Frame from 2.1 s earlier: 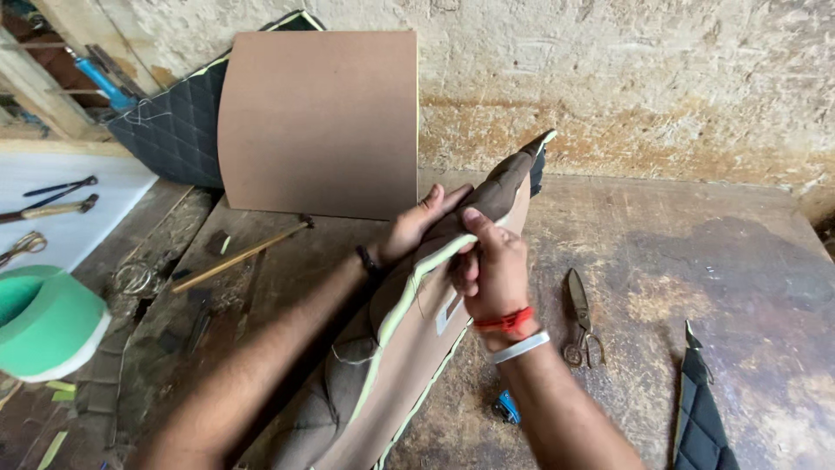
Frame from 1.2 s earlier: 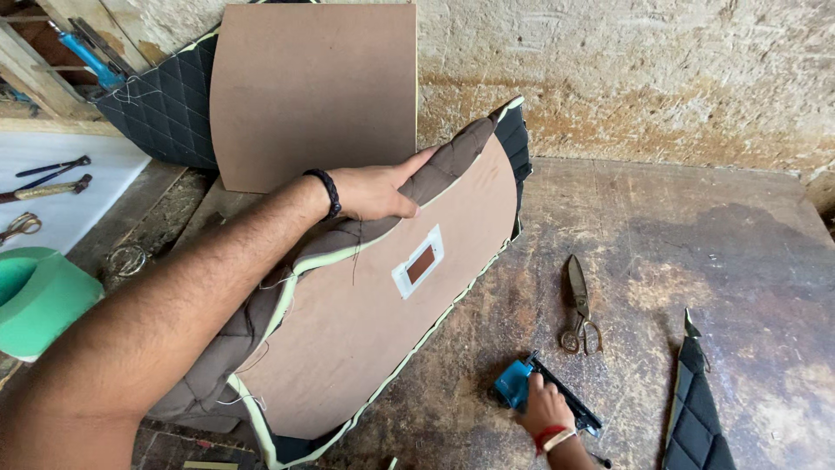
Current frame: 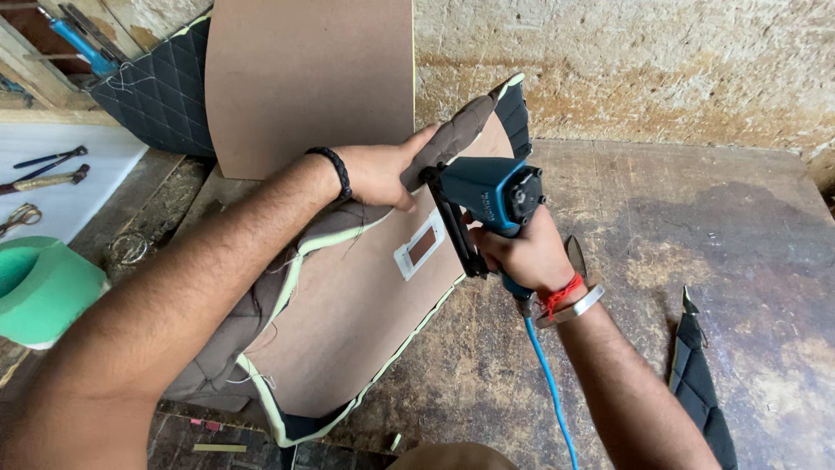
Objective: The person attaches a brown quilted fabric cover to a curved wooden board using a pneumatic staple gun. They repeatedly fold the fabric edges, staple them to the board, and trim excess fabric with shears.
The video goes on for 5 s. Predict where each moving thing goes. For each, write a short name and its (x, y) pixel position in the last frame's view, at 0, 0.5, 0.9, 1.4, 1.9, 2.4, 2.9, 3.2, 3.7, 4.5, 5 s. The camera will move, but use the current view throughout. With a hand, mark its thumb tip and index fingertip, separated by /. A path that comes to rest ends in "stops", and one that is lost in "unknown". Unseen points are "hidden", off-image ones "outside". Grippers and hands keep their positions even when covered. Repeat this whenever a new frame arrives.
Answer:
curved wooden board with brown quilted cover: (385, 274) (382, 262) (371, 257) (371, 268) (382, 262) (369, 254) (352, 250) (350, 249) (359, 248) (354, 241) (337, 254)
blue pneumatic staple gun: (485, 211) (412, 274) (425, 257) (441, 233) (392, 300) (373, 305) (366, 280) (383, 242) (350, 283) (329, 308) (323, 321)
left hand: (410, 210)/(432, 117) (351, 194)/(374, 215) (359, 223)/(370, 160) (366, 232)/(384, 154) (291, 208)/(344, 214) (288, 237)/(318, 246) (298, 261)/(302, 194) (297, 271)/(300, 194) (297, 294)/(300, 193) (261, 305)/(262, 241) (263, 356)/(249, 239)
right hand: (483, 237)/(475, 212) (418, 315)/(419, 304) (431, 289)/(427, 245) (447, 262)/(443, 238) (396, 337)/(388, 286) (375, 341)/(377, 323) (371, 323)/(369, 297) (393, 277)/(388, 243) (361, 313)/(355, 282) (335, 344)/(332, 300) (329, 361)/(321, 323)

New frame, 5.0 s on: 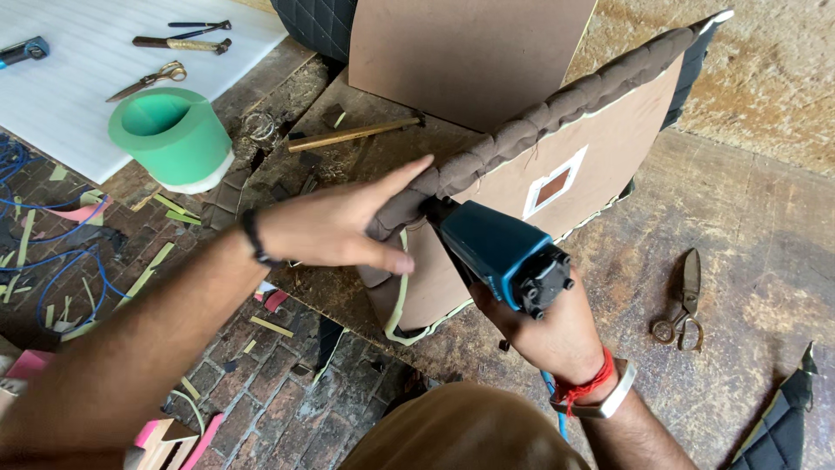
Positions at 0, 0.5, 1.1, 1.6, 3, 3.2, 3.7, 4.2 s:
curved wooden board with brown quilted cover: (522, 193) (524, 192) (509, 193) (497, 199) (499, 325) (504, 323) (502, 322) (494, 330)
blue pneumatic staple gun: (500, 255) (489, 264) (567, 324) (637, 396) (680, 433) (680, 433) (680, 433) hidden
large dark metal shears: (688, 304) (688, 304) (688, 304) (688, 304) outside outside outside outside
left hand: (421, 269)/(435, 153) (393, 209)/(405, 159) (368, 221)/(368, 183) (328, 227)/(331, 220) (395, 403)/(403, 381) (411, 393)/(405, 391) (417, 384)/(417, 380) (398, 431)/(416, 418)
right hand: (477, 295)/(478, 256) (469, 302)/(471, 266) (555, 350)/(575, 315) (629, 404)/(638, 390) outside outside outside outside

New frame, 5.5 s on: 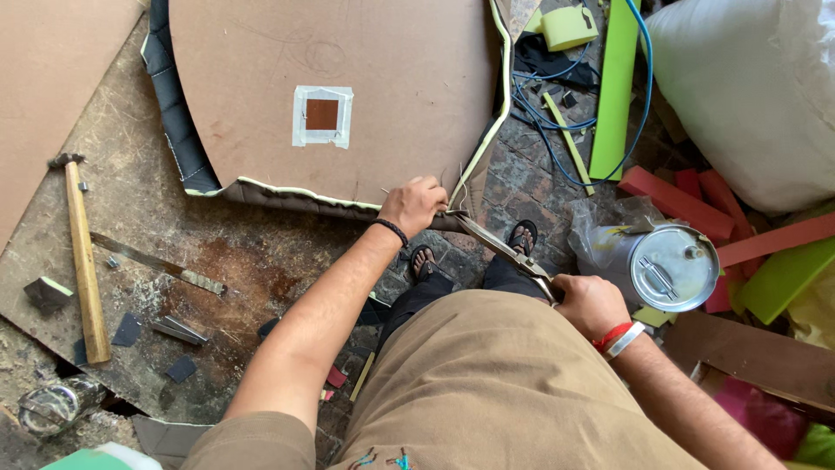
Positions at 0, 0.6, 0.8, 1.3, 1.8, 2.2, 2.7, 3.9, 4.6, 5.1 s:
large dark metal shears: (518, 260) (528, 250) (527, 244) (526, 239) (519, 230) (509, 224) (506, 224) (486, 220) (459, 212) (450, 210)
left hand: (441, 203)/(440, 202) (435, 198)/(436, 197) (435, 181)/(432, 180) (436, 200)/(437, 199) (436, 192)/(437, 188) (426, 154)/(431, 160) (430, 202)/(426, 207) (361, 168)/(364, 172) (357, 184)/(350, 188) (356, 180)/(353, 185)
right hand: (538, 304)/(551, 291) (541, 293)/(564, 286) (542, 284)/(568, 279) (554, 275)/(577, 267) (542, 262)/(566, 253) (529, 256)/(553, 245) (537, 259)/(560, 246) (511, 254)/(535, 241) (481, 241)/(505, 229) (471, 244)/(500, 228)

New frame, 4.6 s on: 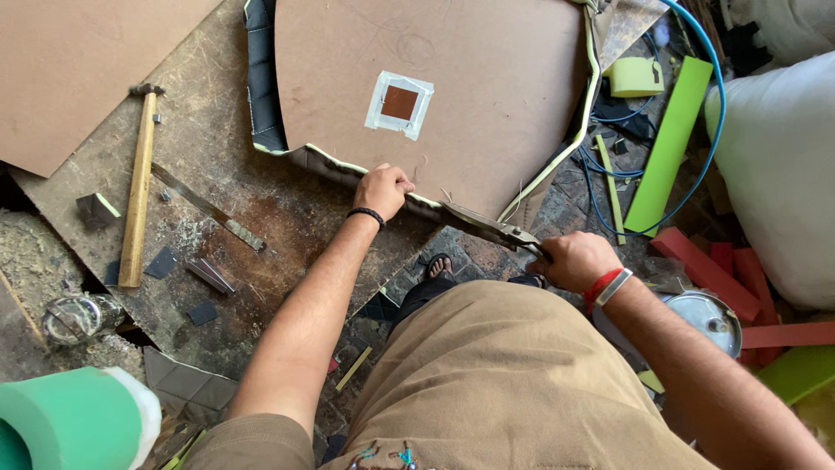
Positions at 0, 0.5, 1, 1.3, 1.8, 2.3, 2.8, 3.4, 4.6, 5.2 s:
curved wooden board with brown quilted cover: (424, 85) (424, 82) (425, 83) (422, 83) (424, 83) (423, 75) (412, 52) (412, 52) (398, 45) outside
large dark metal shears: (509, 235) (503, 231) (500, 229) (534, 250) (517, 243) (498, 225) (465, 197) (451, 212) (468, 205) (474, 49)
left hand: (412, 185)/(404, 187) (412, 181)/(409, 185) (414, 170)/(411, 175) (442, 194)/(453, 194) (449, 184)/(451, 185) (378, 178)/(383, 173) (311, 334)/(291, 329) (327, 191)/(311, 181) (309, 136)/(308, 145) (182, 197)/(170, 189)
right hand: (525, 268)/(550, 262) (515, 268)/(547, 260) (510, 261)/(539, 257) (549, 291)/(573, 282) (536, 282)/(560, 273) (528, 252)/(540, 239) (491, 221)/(507, 208) (460, 234)/(482, 231) (482, 229)/(484, 234) (469, 82)/(473, 88)

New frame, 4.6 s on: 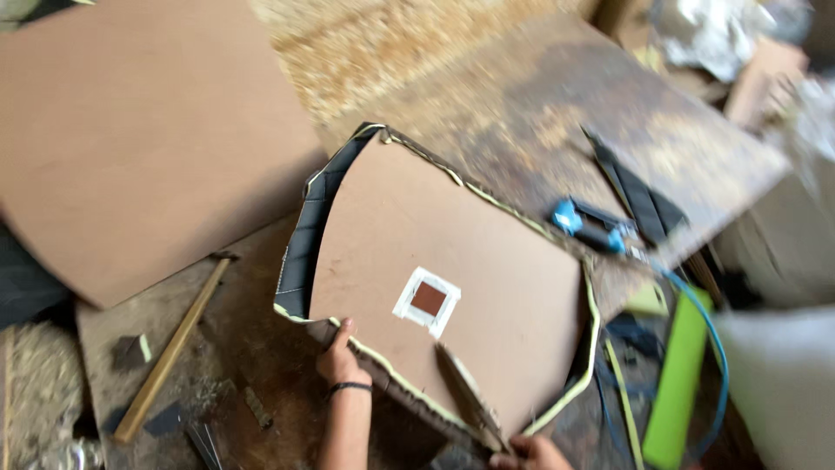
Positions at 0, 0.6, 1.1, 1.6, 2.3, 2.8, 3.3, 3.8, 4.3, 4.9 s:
curved wooden board with brown quilted cover: (444, 281) (354, 215) outside (570, 32) (523, 18) (514, 42) (472, 98) (461, 108) (467, 96) (465, 101)
blue pneumatic staple gun: (594, 228) (594, 228) (594, 228) (594, 228) (594, 228) (594, 228) (552, 202) (558, 65) outside outside
large dark metal shears: (480, 411) (503, 270) (476, 240) (486, 239) stops
left hand: (349, 321)/(344, 326) (239, 397)/(229, 381) (183, 91)/(229, 111) outside outside outside outside outside outside (405, 2)/outside
right hand: (493, 448)/(493, 452) (494, 297)/(497, 301) (474, 241)/(474, 243) outside outside outside/(405, 2) (523, 222)/(529, 215) (522, 150)/(511, 138) (506, 7)/outside (508, 20)/outside

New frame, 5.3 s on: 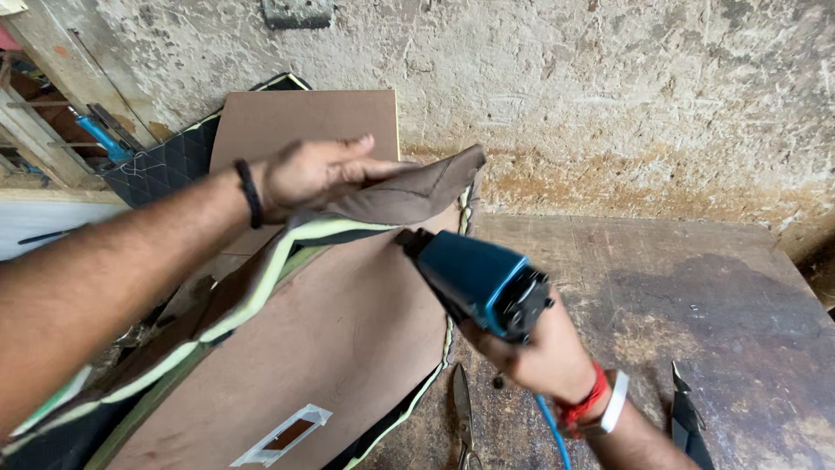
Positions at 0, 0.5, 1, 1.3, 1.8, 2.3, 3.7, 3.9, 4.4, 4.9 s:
curved wooden board with brown quilted cover: (307, 352) (304, 329) (307, 332) (306, 336) (293, 343) (289, 331) (287, 322) (265, 319) stops
blue pneumatic staple gun: (476, 287) (436, 268) (496, 208) (491, 225) (416, 340) (380, 310) (321, 353) (326, 344) (359, 289) (387, 268)
left hand: (376, 141)/(404, 174) (389, 194)/(409, 133) (385, 205)/(405, 139) (382, 218)/(404, 134) (316, 189)/(365, 189) (322, 230)/(324, 162) (249, 216)/(279, 203) (247, 237)/(262, 191) (263, 268)/(254, 188) (264, 275)/(251, 193)
right hand: (471, 322)/(467, 271) (429, 312)/(427, 282) (474, 256)/(465, 219) (466, 272)/(461, 230) (406, 376)/(399, 333) (380, 355)/(381, 335) (321, 391)/(317, 363) (324, 376)/(318, 357) (333, 336)/(338, 307) (366, 311)/(362, 274)

